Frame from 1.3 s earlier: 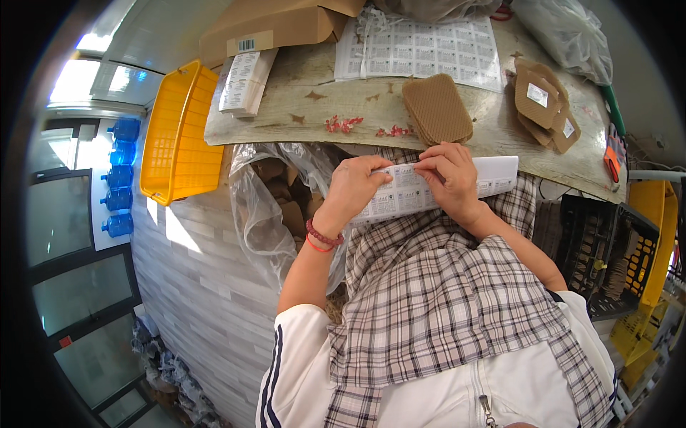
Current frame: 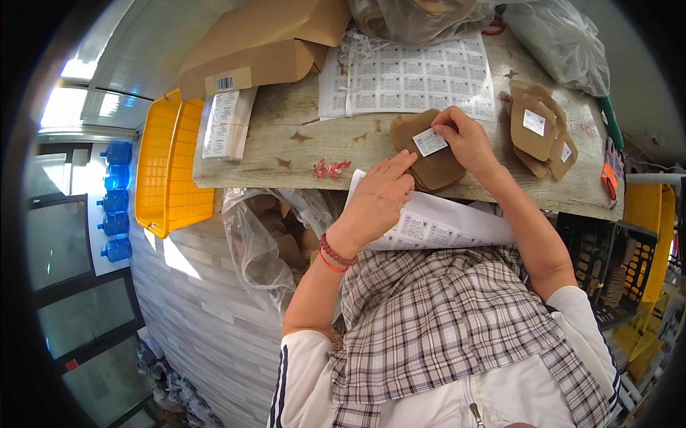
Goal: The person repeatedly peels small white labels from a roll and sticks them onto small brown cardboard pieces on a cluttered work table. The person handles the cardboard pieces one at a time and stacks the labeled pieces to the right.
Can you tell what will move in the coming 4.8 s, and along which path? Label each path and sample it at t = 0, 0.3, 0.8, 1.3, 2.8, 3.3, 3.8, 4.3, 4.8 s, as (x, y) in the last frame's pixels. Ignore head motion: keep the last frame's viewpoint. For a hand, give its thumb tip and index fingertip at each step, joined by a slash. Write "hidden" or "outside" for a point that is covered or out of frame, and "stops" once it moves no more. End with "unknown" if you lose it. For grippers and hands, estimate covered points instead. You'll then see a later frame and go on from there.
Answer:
curled white label sheet: (429, 221) (429, 221) (428, 221) (429, 221) (416, 235) (436, 231) stops
brown cardboard piece: (432, 150) (432, 150) (431, 150) (436, 142) (514, 121) stops
small white label: (430, 141) (429, 141) (428, 141) (439, 128) (517, 117) stops
small white label: hidden hidden hidden hidden (380, 231) (428, 140) stops
left hand: (406, 196)/(403, 192) (406, 197)/(405, 192) (405, 195)/(409, 187) (403, 193)/(402, 186) (362, 222)/(364, 213) (398, 188)/(398, 187) (396, 187)/(399, 183) stops
right hand: (436, 127)/(437, 125) (436, 128)/(438, 126) (438, 129)/(437, 112) (453, 112)/(456, 110) (401, 230)/(403, 229) (435, 126)/(437, 125) stops

